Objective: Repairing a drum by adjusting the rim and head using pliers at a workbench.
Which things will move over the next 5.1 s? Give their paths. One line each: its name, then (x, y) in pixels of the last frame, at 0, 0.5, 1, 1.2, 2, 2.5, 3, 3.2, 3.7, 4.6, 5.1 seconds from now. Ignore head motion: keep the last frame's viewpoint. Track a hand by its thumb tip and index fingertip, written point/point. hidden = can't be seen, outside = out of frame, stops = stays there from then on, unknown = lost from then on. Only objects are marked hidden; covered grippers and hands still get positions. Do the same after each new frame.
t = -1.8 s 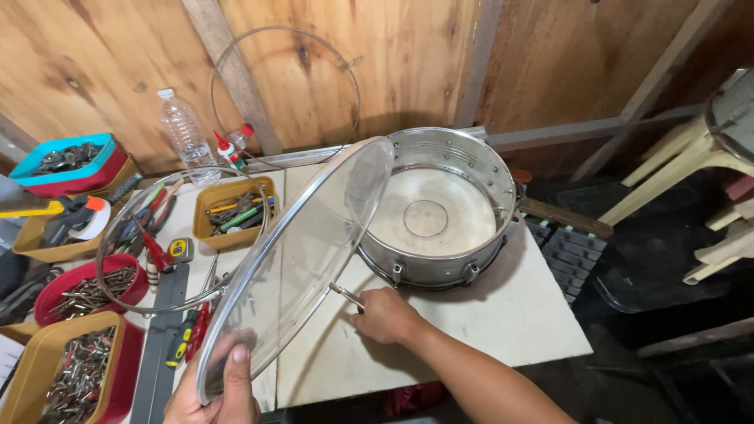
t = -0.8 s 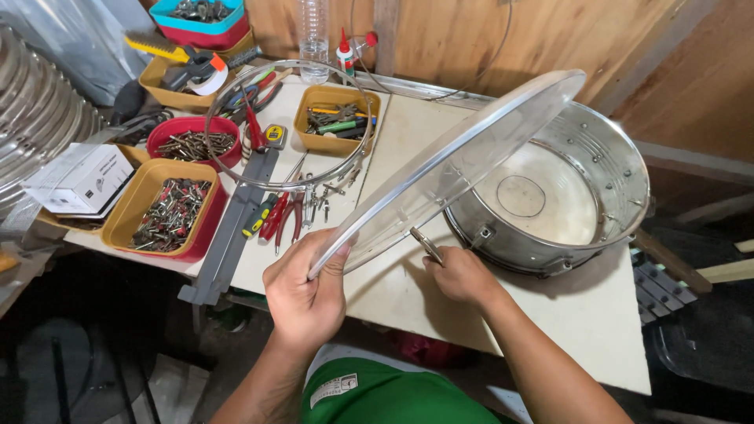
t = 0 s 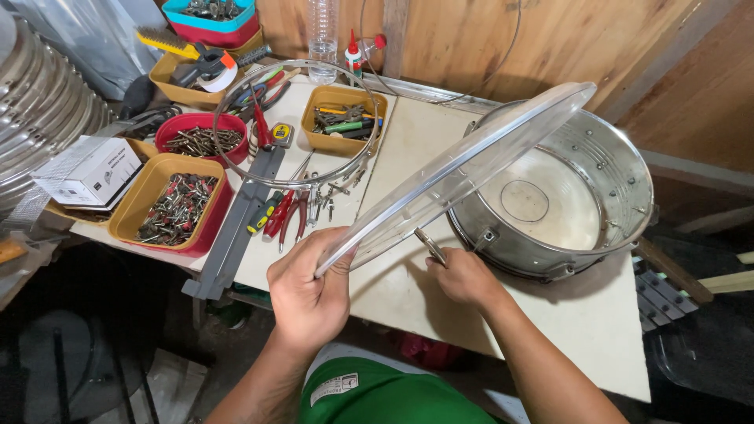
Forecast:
clear drum head with metal rim: (454, 178) (454, 175) (455, 170) (462, 170) (452, 173) (434, 171) (441, 172) (444, 172) (446, 176) (451, 175) (442, 178)
left hand: (349, 246)/(354, 231) (352, 243)/(356, 231) (350, 245)/(354, 232) (353, 246)/(354, 229) (344, 249)/(343, 231) (328, 249)/(328, 231) (336, 247)/(337, 231) (336, 245)/(342, 230) (341, 244)/(346, 230) (341, 246)/(345, 230) (335, 245)/(342, 232)

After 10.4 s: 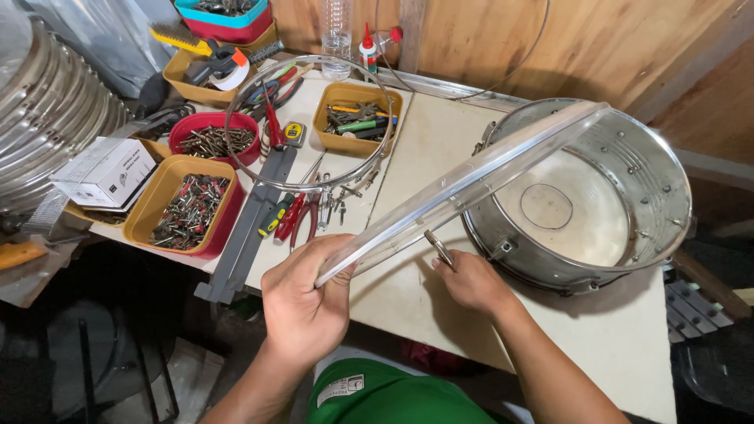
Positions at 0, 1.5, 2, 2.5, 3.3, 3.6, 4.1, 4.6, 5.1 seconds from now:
clear drum head with metal rim: (459, 190) (466, 190) (470, 196) (480, 211) (467, 190) (468, 186) (469, 183) (468, 177) (460, 169)
left hand: (349, 257)/(355, 241) (354, 255)/(362, 243) (355, 259)/(364, 248) (366, 290)/(366, 259) (359, 257)/(363, 242) (361, 256)/(365, 244) (357, 245)/(363, 252) (356, 242)/(362, 249) (353, 238)/(359, 243)

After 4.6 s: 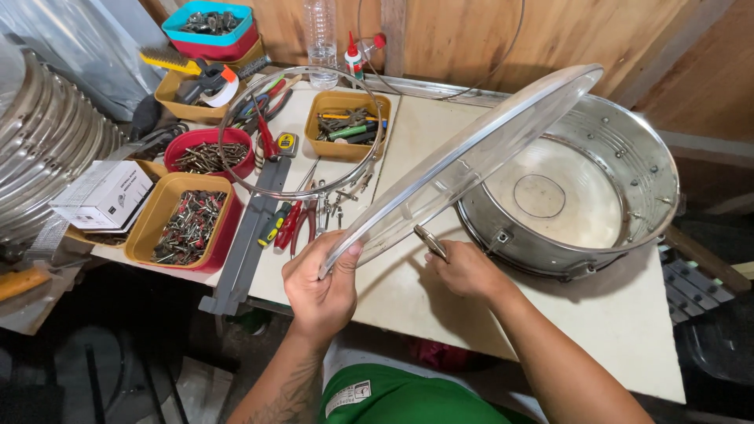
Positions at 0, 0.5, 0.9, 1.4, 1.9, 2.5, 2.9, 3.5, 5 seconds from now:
clear drum head with metal rim: (457, 170) (449, 163) (451, 158) (458, 162) (448, 168) (446, 174) (445, 164) (431, 163) (435, 170)
left hand: (354, 241)/(360, 247) (350, 237)/(357, 242) (354, 235)/(358, 244) (362, 241)/(361, 241) (344, 241)/(354, 240) (342, 241)/(354, 241) (341, 237)/(354, 239) (334, 239)/(348, 228) (333, 245)/(342, 232)
right hand: (430, 258)/(438, 268) (428, 261)/(438, 266) (431, 268)/(441, 272) (424, 273)/(434, 279) (429, 265)/(439, 278) (431, 265)/(439, 274) (431, 271)/(439, 273) (430, 261)/(442, 275) (430, 261)/(441, 274)

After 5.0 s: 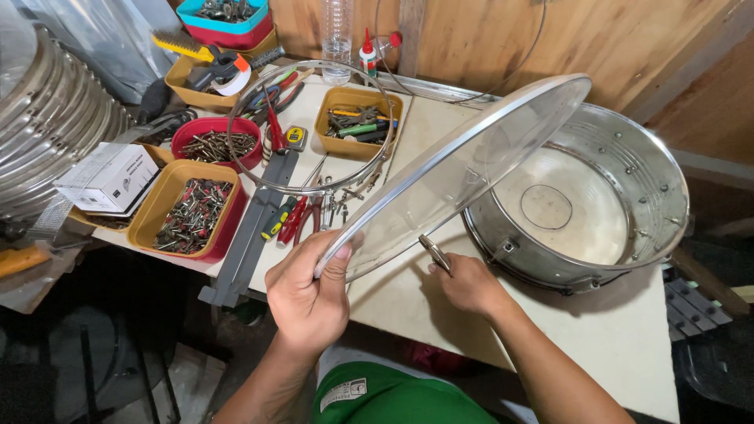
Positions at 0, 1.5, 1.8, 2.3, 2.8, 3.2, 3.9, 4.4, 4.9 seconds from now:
clear drum head with metal rim: (451, 178) (398, 166) (341, 154) (348, 153) (326, 167) (311, 170) (298, 169) (298, 179) (300, 179)
metal locking pliers: (438, 256) (447, 262) (473, 262) (460, 241) (408, 282) (388, 299) (371, 326) (349, 357) (358, 347)
left hand: (343, 247)/(352, 234) (301, 228)/(318, 226) (245, 214)/(265, 216) (274, 219)/(285, 215) (323, 233)/(339, 240) (327, 237)/(347, 239) (331, 230)/(366, 239) (370, 248)/(381, 241) (353, 244)/(376, 241)
right hand: (433, 266)/(443, 279) (443, 274)/(449, 281) (462, 271)/(466, 285) (446, 255)/(427, 242) (392, 302)/(377, 308) (368, 318)/(366, 330) (358, 353)/(326, 314) (338, 384)/(302, 326) (346, 374)/(310, 327)

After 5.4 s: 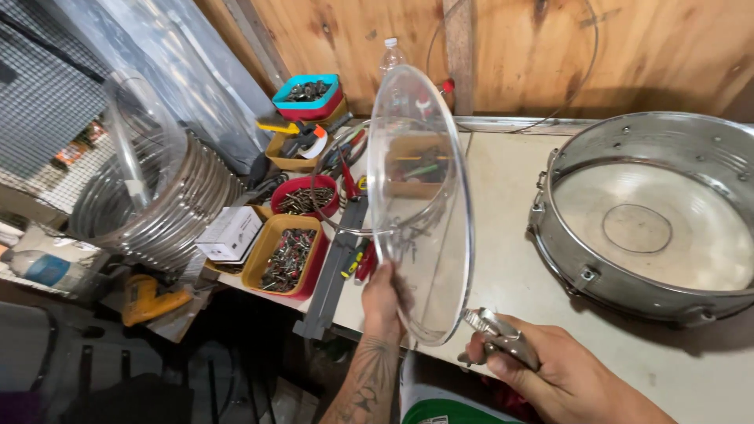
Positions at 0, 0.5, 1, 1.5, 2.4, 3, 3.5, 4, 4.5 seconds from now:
clear drum head with metal rim: (421, 206) (418, 182) (435, 175) (484, 181) (475, 187) (483, 196) (478, 199) (481, 202) (492, 201)
metal locking pliers: (502, 338) (544, 302) (551, 299) (530, 299) (527, 293) (523, 291) (516, 288) stops
left hand: (387, 264)/(400, 270) (329, 255)/(344, 260) (334, 255)/(351, 263) (354, 265)/(364, 261) (353, 272)/(359, 267) (358, 274)/(367, 273) (362, 274)/(369, 271) (366, 270)/(368, 263) (393, 274)/(391, 264)
right hand: (491, 358)/(476, 355) (532, 315)/(525, 326) (540, 312)/(550, 321) (522, 311)/(528, 311) (520, 304)/(530, 312) (518, 303)/(530, 317) (509, 298)/(522, 307) (508, 298)/(513, 299) (505, 299)/(524, 308)

